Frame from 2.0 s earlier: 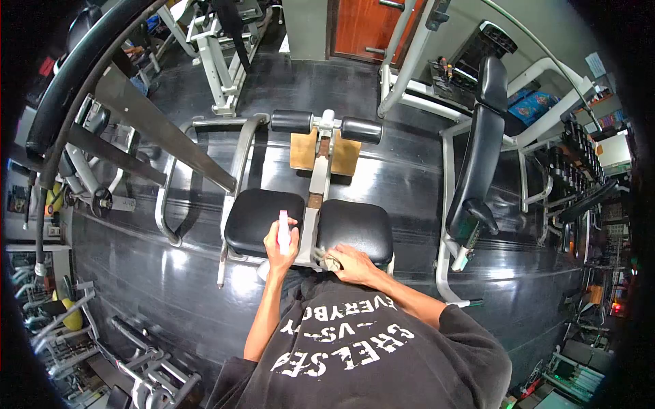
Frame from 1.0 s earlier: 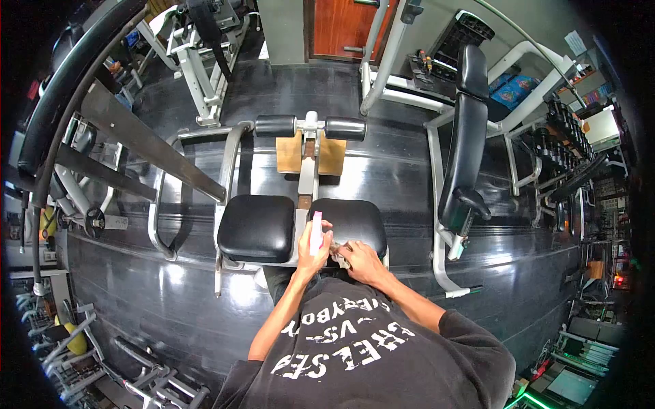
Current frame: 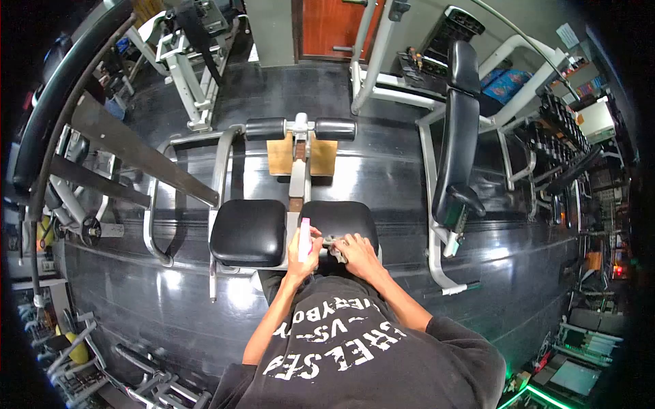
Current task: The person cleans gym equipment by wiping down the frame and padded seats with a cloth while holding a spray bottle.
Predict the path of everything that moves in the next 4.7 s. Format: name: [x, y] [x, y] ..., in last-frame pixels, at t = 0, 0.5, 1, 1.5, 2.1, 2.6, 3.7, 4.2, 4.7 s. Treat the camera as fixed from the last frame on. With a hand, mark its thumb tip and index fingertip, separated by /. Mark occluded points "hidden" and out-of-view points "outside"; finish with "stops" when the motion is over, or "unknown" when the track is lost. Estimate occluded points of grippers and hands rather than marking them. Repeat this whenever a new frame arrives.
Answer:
beige cleaning cloth: [337, 248] [351, 226] [328, 229] [347, 205] [342, 204] [346, 240] [357, 244] [365, 213] [338, 238]
right hand: [350, 252]/[337, 240] [346, 218]/[347, 204] [345, 243]/[341, 217] [353, 211]/[357, 197] [341, 207]/[343, 199] [358, 255]/[355, 248] [364, 259]/[363, 251] [365, 220]/[365, 214] [337, 258]/[337, 248]

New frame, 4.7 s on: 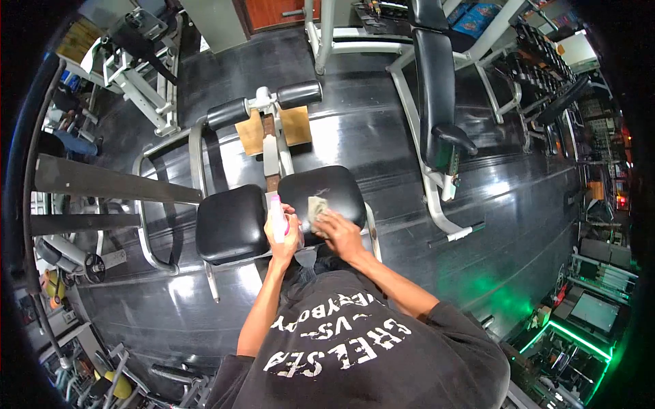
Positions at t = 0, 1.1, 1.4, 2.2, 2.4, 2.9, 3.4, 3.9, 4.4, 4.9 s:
pink and white spray bottle: [279, 221] [270, 248] [275, 249] [284, 235] [289, 234] [287, 240] [290, 246] [291, 240] [291, 239] [286, 234]
beige cleaning cloth: [318, 212] [269, 212] [318, 168] [304, 185] [311, 198] [312, 155] [282, 176] [292, 159] [304, 174] [356, 172]
left hand: [294, 212]/[288, 204] [280, 229]/[277, 229] [285, 231]/[282, 229] [292, 218]/[288, 215] [296, 218]/[290, 214] [298, 225]/[290, 221] [299, 229]/[292, 225] [298, 223]/[291, 221] [296, 223]/[291, 221] [296, 218]/[288, 214]
right hand: [322, 232]/[319, 222] [276, 210]/[271, 207] [317, 171]/[315, 166] [317, 192]/[314, 188] [324, 204]/[322, 198] [315, 164]/[313, 157] [283, 168]/[281, 169] [272, 174]/[275, 169] [294, 175]/[295, 172] [340, 163]/[345, 171]

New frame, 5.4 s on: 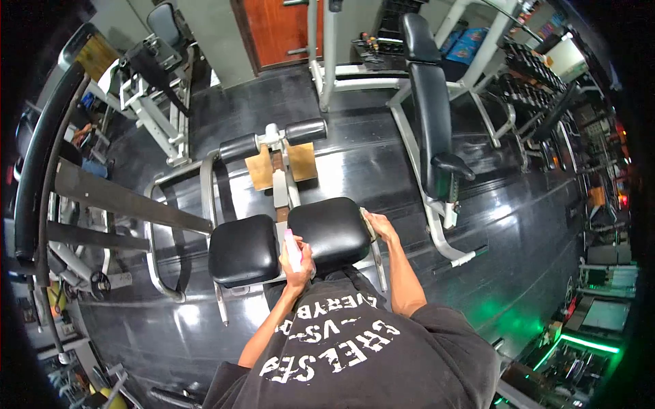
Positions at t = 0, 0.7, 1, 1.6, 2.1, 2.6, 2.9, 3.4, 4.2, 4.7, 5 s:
pink and white spray bottle: [295, 253] [267, 285] [240, 305] [239, 321] [220, 331] [200, 345] [206, 339] [212, 333] stops
beige cleaning cloth: [366, 220] [367, 248] [321, 265] [359, 260] [249, 317] [235, 297] [252, 293] [347, 273] [255, 300] [318, 276] [368, 263]
left hand: [309, 242]/[303, 236] [277, 274]/[274, 268] [247, 295]/[240, 286] [248, 314]/[243, 308] [227, 322]/[221, 317] [203, 334]/[195, 329] [210, 329]/[203, 323] [216, 323]/[210, 318] [226, 319]/[219, 313] stops
right hand: [365, 209]/[363, 216] [355, 253]/[370, 244] [303, 276]/[315, 262] [344, 260]/[356, 253] [243, 302]/[238, 299] [236, 282]/[229, 286] [256, 281]/[245, 283] [353, 264]/[346, 259] [260, 285]/[252, 286] [326, 266]/[319, 263] [380, 256]/[372, 251]

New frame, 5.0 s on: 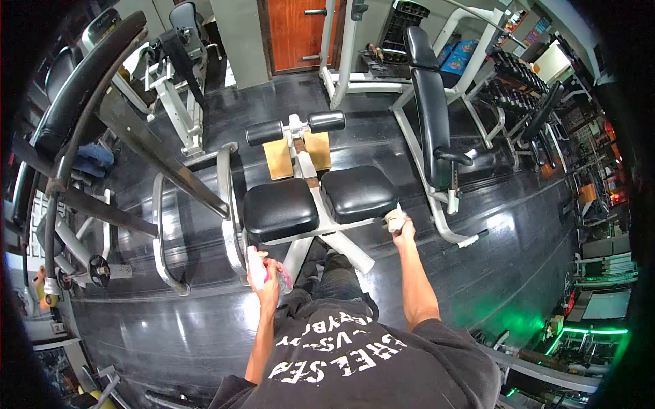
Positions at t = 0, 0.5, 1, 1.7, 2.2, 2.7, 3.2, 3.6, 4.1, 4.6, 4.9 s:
pink and white spray bottle: [261, 269] [272, 263] [266, 265] [268, 266] [267, 269] [308, 262] [395, 264] [419, 261] [417, 258] [416, 241] [411, 249]
beige cleaning cloth: [395, 220] [329, 245] [359, 230] [302, 256] [393, 221] [407, 225] [456, 240] [460, 241] [454, 237] [437, 225] [410, 190]
left hand: [272, 257]/[266, 251] [285, 254]/[279, 246] [277, 253]/[273, 247] [279, 255]/[274, 248] [278, 259]/[273, 250] [323, 258]/[311, 237] [409, 262]/[397, 251] [428, 257]/[420, 255] [425, 254]/[419, 255] [423, 238]/[417, 238] [418, 244]/[413, 243]
right hand: [405, 212]/[398, 209] [328, 234]/[326, 234] [364, 223]/[359, 217] [308, 241]/[303, 240] [406, 215]/[399, 208] [420, 220]/[411, 214] [466, 235]/[459, 230] [468, 233]/[461, 230] [462, 228]/[453, 225] [442, 216]/[434, 213] [411, 197]/[410, 185]

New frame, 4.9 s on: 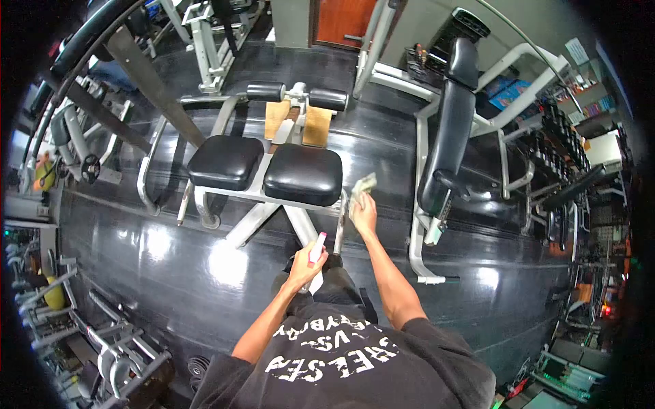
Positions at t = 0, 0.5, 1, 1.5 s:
pink and white spray bottle: [316, 252] [309, 273] [310, 287] [313, 285]
beige cleaning cloth: [360, 192] [336, 253] [342, 191] [337, 255]
left hand: [326, 250]/[323, 246] [320, 267]/[316, 265] [322, 279]/[318, 278] [325, 277]/[321, 275]
right hand: [358, 199]/[363, 187] [343, 257]/[336, 250] [343, 198]/[340, 186] [353, 247]/[345, 243]

